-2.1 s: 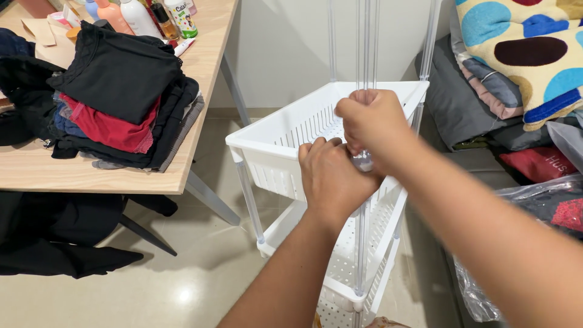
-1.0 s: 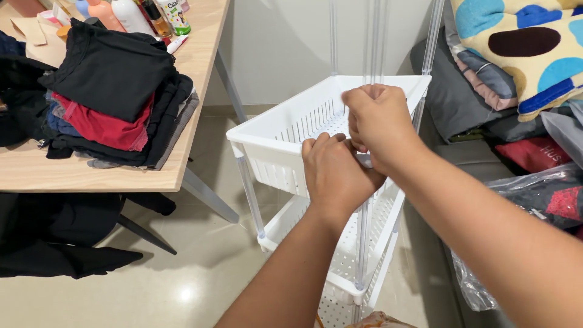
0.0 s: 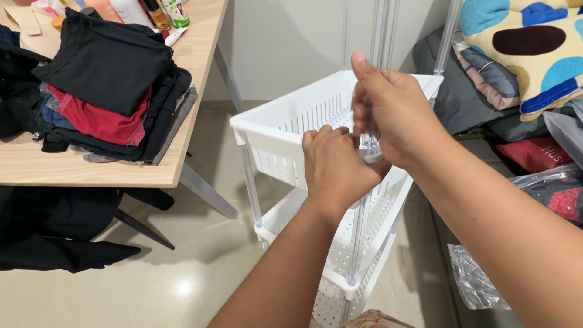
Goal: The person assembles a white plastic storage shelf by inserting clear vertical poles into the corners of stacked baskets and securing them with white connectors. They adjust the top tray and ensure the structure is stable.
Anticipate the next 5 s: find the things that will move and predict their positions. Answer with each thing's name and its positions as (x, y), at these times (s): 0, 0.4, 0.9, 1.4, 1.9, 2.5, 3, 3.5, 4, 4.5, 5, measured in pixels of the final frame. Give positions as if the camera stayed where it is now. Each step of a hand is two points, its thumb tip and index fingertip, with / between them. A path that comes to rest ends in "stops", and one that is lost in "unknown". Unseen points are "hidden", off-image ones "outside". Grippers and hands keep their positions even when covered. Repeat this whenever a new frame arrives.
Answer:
white plastic tiered basket cart: (330, 171) (332, 168) (330, 171) (333, 175) (335, 175) (330, 181) (339, 180) (337, 181) (339, 183) (345, 185) (351, 184)
clear plastic pole: (381, 56) (390, 53) (389, 56) (393, 58) (397, 58) (391, 64) (404, 64) (404, 64) (406, 68) (427, 70) (395, 154)
left hand: (388, 159)/(360, 161) (389, 164)/(367, 160) (390, 168)/(371, 166) (390, 166)/(368, 161) (392, 173)/(372, 171) (393, 170)/(370, 169) (400, 178)/(375, 177) (399, 176)/(378, 170) (395, 181)/(379, 178) (404, 193)/(381, 188) (401, 251)/(382, 238)
right hand: (358, 62)/(370, 99) (358, 72)/(369, 105) (354, 91)/(371, 113) (362, 81)/(385, 112) (364, 91)/(372, 110) (355, 89)/(380, 109) (365, 102)/(400, 123) (367, 84)/(395, 119) (373, 103)/(379, 120) (390, 127)/(423, 136) (384, 142)/(383, 146)

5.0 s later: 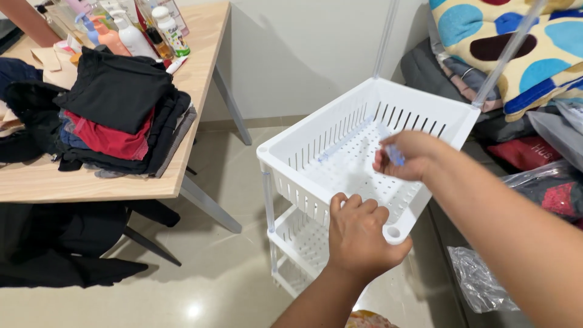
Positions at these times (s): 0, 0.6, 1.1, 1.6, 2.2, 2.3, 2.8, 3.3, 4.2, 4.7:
white plastic tiered basket cart: (351, 178) (364, 177) (360, 152) (365, 143) (351, 135) (346, 134) (366, 128) (384, 148) (383, 137) (388, 141)
clear plastic pole: (392, 153) (368, 138) (368, 138) (368, 138) (368, 138) (368, 138) (368, 138) hidden hidden hidden
clear plastic pole: (512, 47) (512, 47) (512, 47) (512, 47) (536, 95) (518, 94) (455, 41) (429, 24) (417, 29) (436, 21)
left hand: (400, 238)/(382, 227) (360, 255)/(345, 241) (293, 199)/(293, 188) (280, 158)/(287, 146) (438, 188)/(425, 167) (440, 183)/(426, 166) (428, 148)/(410, 138) (437, 118)/(407, 122) (420, 119)/(399, 116) (429, 130)/(407, 124)
right hand: (380, 142)/(380, 145) (384, 166)/(383, 159) (381, 171)/(383, 164) (404, 189)/(410, 158) (463, 145)/(459, 155) (455, 147)/(454, 153) (415, 109)/(430, 126) (408, 68)/(409, 89) (401, 72)/(403, 93) (407, 41)/(408, 63)

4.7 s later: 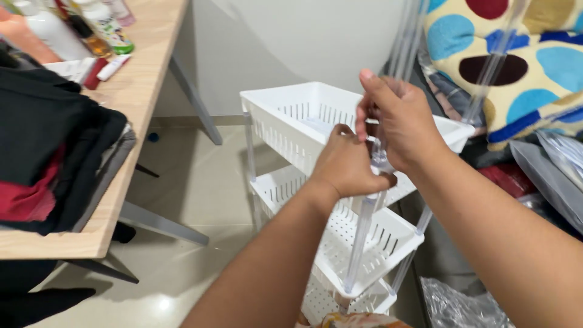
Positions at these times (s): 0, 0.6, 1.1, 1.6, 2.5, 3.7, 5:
white plastic tiered basket cart: (342, 187) (337, 186) (337, 187) (333, 188) (327, 188) (330, 183) (338, 193)
clear plastic pole: (401, 64) (391, 52) (399, 52) (399, 64) (379, 64) (389, 52) (423, 65)
left hand: (389, 182)/(366, 167) (381, 173)/(364, 171) (384, 174)/(369, 171) (398, 179)/(374, 163) (387, 172)/(371, 167) (392, 177)/(381, 174) (389, 167)/(368, 156)
right hand: (366, 79)/(367, 104) (362, 97)/(360, 116) (364, 104)/(364, 124) (373, 61)/(392, 91) (361, 75)/(382, 98) (369, 103)/(377, 118) (376, 184)/(382, 169)

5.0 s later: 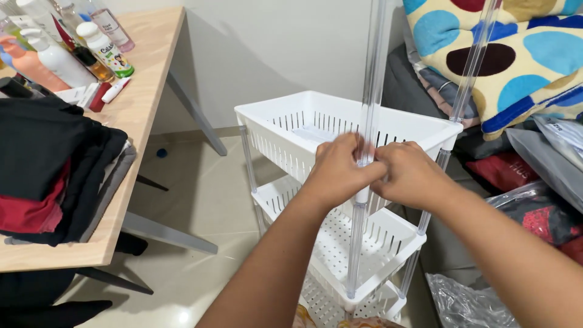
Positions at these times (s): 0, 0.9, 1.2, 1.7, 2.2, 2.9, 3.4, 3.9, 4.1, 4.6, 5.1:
clear plastic pole: (373, 82) (366, 76) (369, 81) (363, 83) (364, 84) (365, 66) (360, 68) (363, 68) (359, 67) (363, 64) (367, 55)
left hand: (385, 168)/(365, 159) (397, 101)/(371, 138) (385, 114)/(379, 139) (382, 121)/(375, 138) (373, 130)/(376, 147) (390, 111)/(362, 139) (382, 112)/(366, 141) (372, 115)/(374, 142) (366, 118)/(371, 143) (374, 112)/(379, 133) (394, 101)/(361, 130)
right hand: (378, 185)/(383, 170) (355, 198)/(368, 178) (353, 198)/(361, 182) (343, 197)/(361, 184) (347, 193)/(357, 177) (336, 194)/(360, 181) (340, 195)/(358, 180) (343, 192)/(358, 184) (343, 189)/(361, 183) (344, 189)/(357, 177) (346, 194)/(365, 183)

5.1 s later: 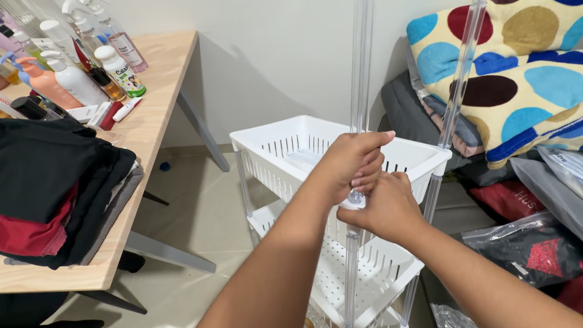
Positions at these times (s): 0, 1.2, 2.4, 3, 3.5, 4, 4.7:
clear plastic pole: (361, 91) (358, 96) (360, 101) (362, 97) (367, 97) (362, 101) (359, 107)
left hand: (387, 132)/(357, 158) (380, 136)/(373, 149) (384, 109)/(374, 118) (381, 91)/(380, 118) (382, 129)/(376, 144) (385, 140)/(368, 158) (334, 180)/(343, 197)
right hand: (345, 218)/(363, 206) (342, 213)/(363, 203) (344, 214)/(372, 207) (344, 214)/(373, 207) (345, 213)/(370, 204) (346, 211)/(363, 200) (343, 205)/(347, 181)

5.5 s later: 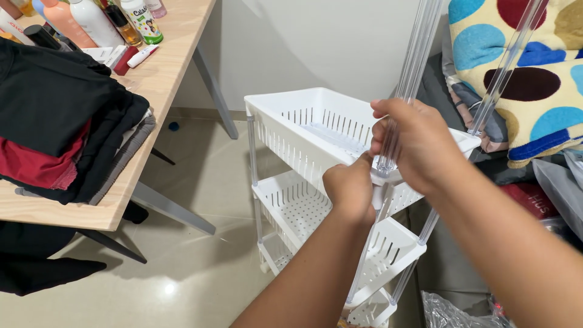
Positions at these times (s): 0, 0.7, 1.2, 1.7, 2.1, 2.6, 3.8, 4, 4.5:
clear plastic pole: (410, 73) (428, 70) (427, 73) (443, 69) (437, 68) (440, 72) (443, 76) (450, 74) (573, 36)
left hand: (370, 155)/(364, 171) (382, 158)/(378, 163) (377, 162)/(317, 152) (383, 160)/(361, 145) (379, 161)/(373, 168) (382, 163)/(371, 166) (379, 166)/(373, 180) (381, 168)/(372, 180) (369, 176)/(363, 184)
right hand: (377, 104)/(384, 120) (394, 91)/(398, 116) (400, 99)/(396, 109) (462, 71)/(420, 121) (448, 80)/(405, 131) (461, 69)/(425, 136) (403, 123)/(400, 138) (397, 125)/(407, 145) (547, 28)/(565, 74)

